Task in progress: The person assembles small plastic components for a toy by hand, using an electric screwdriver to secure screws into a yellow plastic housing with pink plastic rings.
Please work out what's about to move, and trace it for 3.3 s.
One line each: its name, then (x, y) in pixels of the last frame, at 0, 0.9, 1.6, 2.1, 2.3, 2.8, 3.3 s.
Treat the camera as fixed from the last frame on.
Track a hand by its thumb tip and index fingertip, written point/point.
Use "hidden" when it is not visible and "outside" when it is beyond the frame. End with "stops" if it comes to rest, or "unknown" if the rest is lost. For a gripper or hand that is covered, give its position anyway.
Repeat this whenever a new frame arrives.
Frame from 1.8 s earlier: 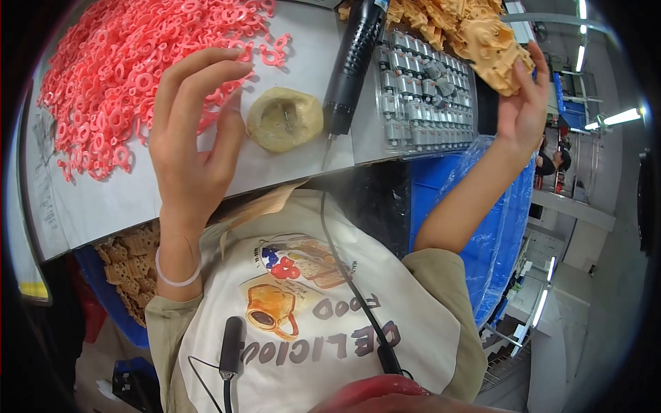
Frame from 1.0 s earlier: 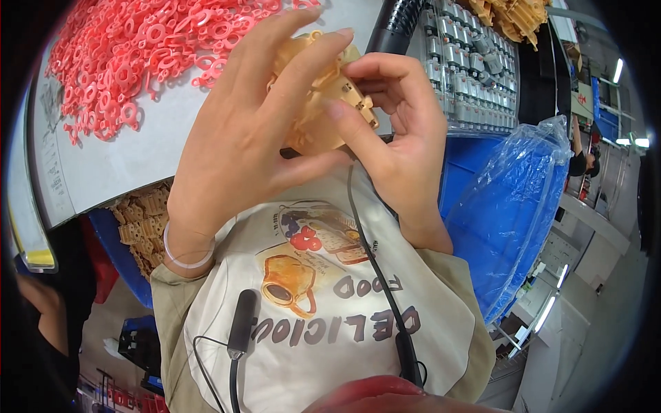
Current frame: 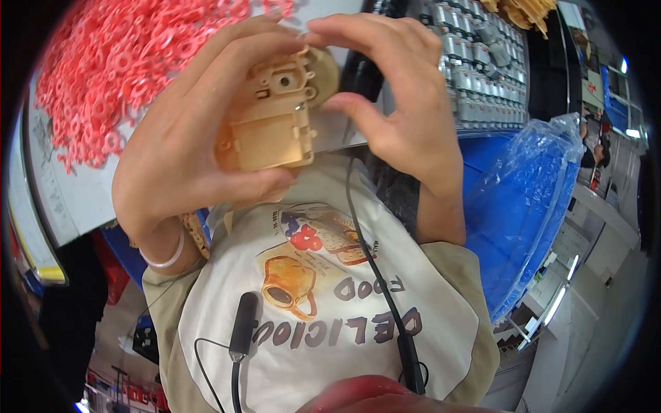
yellow plastic housing: (271, 112) (274, 114) (274, 122) (282, 121) (281, 121) (272, 123) (273, 122)
small grey motor: hidden (510, 60) (294, 81) (298, 81) (295, 81) (283, 88) (284, 85)
left hand: (273, 174)/(293, 47) (303, 183)/(302, 55) (306, 176)/(299, 31) (289, 161)/(282, 37) (286, 160)/(279, 36) (296, 148)/(294, 39) (278, 151)/(273, 63)
right hand: (341, 91)/(321, 28) (504, 56)/(523, 45) (317, 90)/(296, 77) outside outside (317, 90)/(301, 73) (322, 93)/(317, 67)

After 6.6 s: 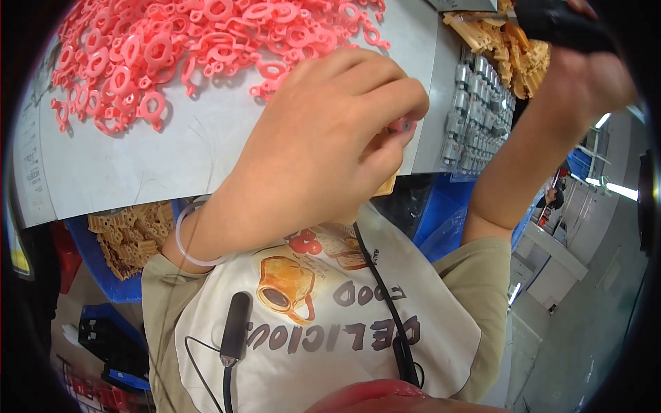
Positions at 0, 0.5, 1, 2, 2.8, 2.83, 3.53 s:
black electric screwdriver: hidden hidden (529, 141) (529, 170) (528, 174) (528, 174) (522, 173)
left hand: (387, 136)/(400, 116) (406, 142)/(418, 123) (405, 141)/(416, 124) (403, 137)/(426, 123) (405, 138)/(431, 124) (404, 138)/(431, 123) (380, 133)/(398, 114)

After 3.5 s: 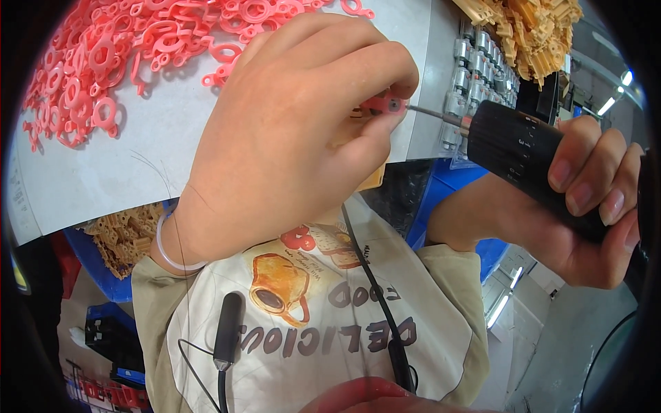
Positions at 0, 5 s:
left hand: (364, 115)/(385, 92) (392, 121)/(408, 101)

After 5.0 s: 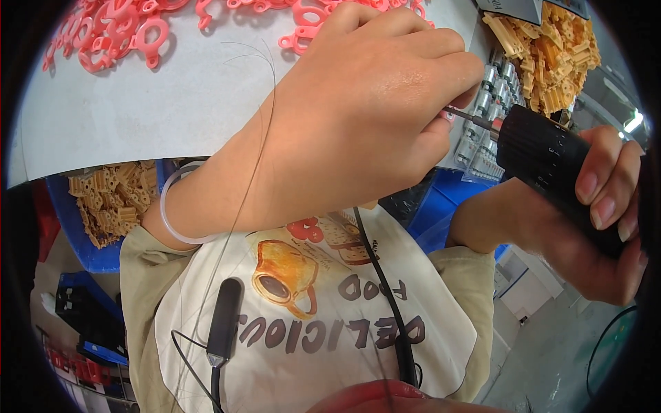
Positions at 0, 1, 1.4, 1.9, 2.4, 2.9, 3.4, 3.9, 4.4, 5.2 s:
pink plastic ring: (446, 115) (445, 105) (444, 101) hidden hidden hidden hidden hidden hidden hidden
black electric screwdriver: (563, 173) (551, 170) (582, 197) (565, 238) (549, 227) (524, 138) (474, 84) (473, 89) (463, 130) (463, 130)
brown paper envelope: hidden hidden hidden (346, 247) (346, 247) (349, 224) (357, 201) (375, 280) (379, 238) (379, 173)
left hand: (445, 126)/(466, 112) (441, 124)/(468, 112) (438, 118)/(445, 90) (399, 116)/(423, 67) unknown

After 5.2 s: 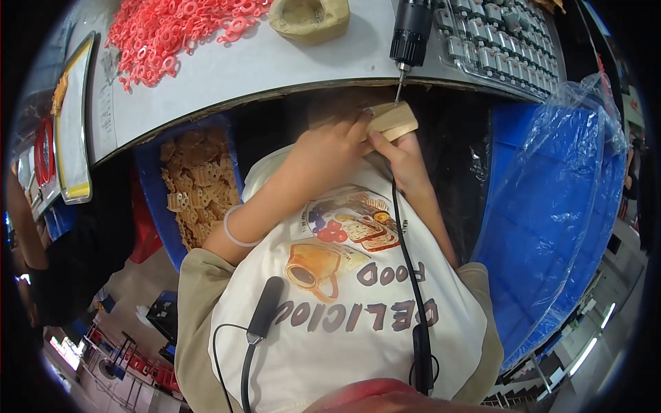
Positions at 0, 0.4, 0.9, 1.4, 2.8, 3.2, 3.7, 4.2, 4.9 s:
brown paper envelope: (388, 121) (375, 126) (362, 131) (356, 127) (353, 126) (354, 126) (355, 120) hidden hidden
left hand: (364, 146)/(367, 113) (348, 120)/(348, 114) (348, 107)/(347, 107) (351, 111)/(348, 109) (347, 109)/(343, 101) (353, 119)/(348, 111) (325, 103)/(322, 95) unknown
right hand: (375, 130)/(375, 109) (355, 116)/(352, 109) (355, 113)/(352, 108) (357, 116)/(356, 103) (353, 108)/(350, 98) (356, 117)/(353, 107) (365, 98)/(369, 86) (364, 100)/(370, 80) outside

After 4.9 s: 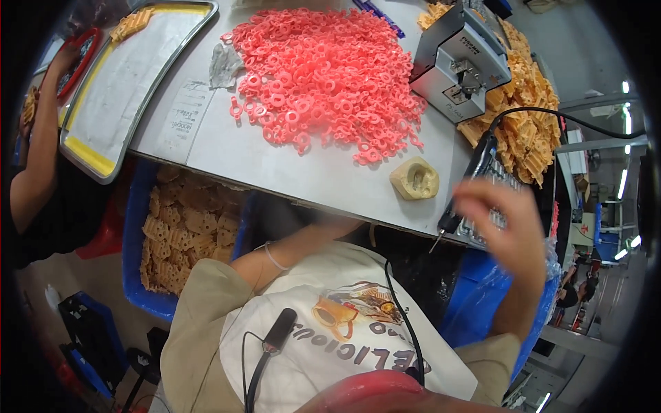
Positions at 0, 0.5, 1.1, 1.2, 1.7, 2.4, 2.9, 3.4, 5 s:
brown paper envelope: hidden hidden hidden hidden hidden (391, 219) (398, 225) (389, 225) (386, 250)
purple stick packets: (380, 18) (380, 18) (389, 10) (390, 10) outside (443, 309) (418, 254) (406, 242) hidden
right hand: (467, 205)/(460, 191) (388, 10)/(398, 12) outside outside outside (461, 293)/(442, 282) (423, 243)/(415, 242) (397, 245)/(409, 233) (393, 248)/(398, 233)

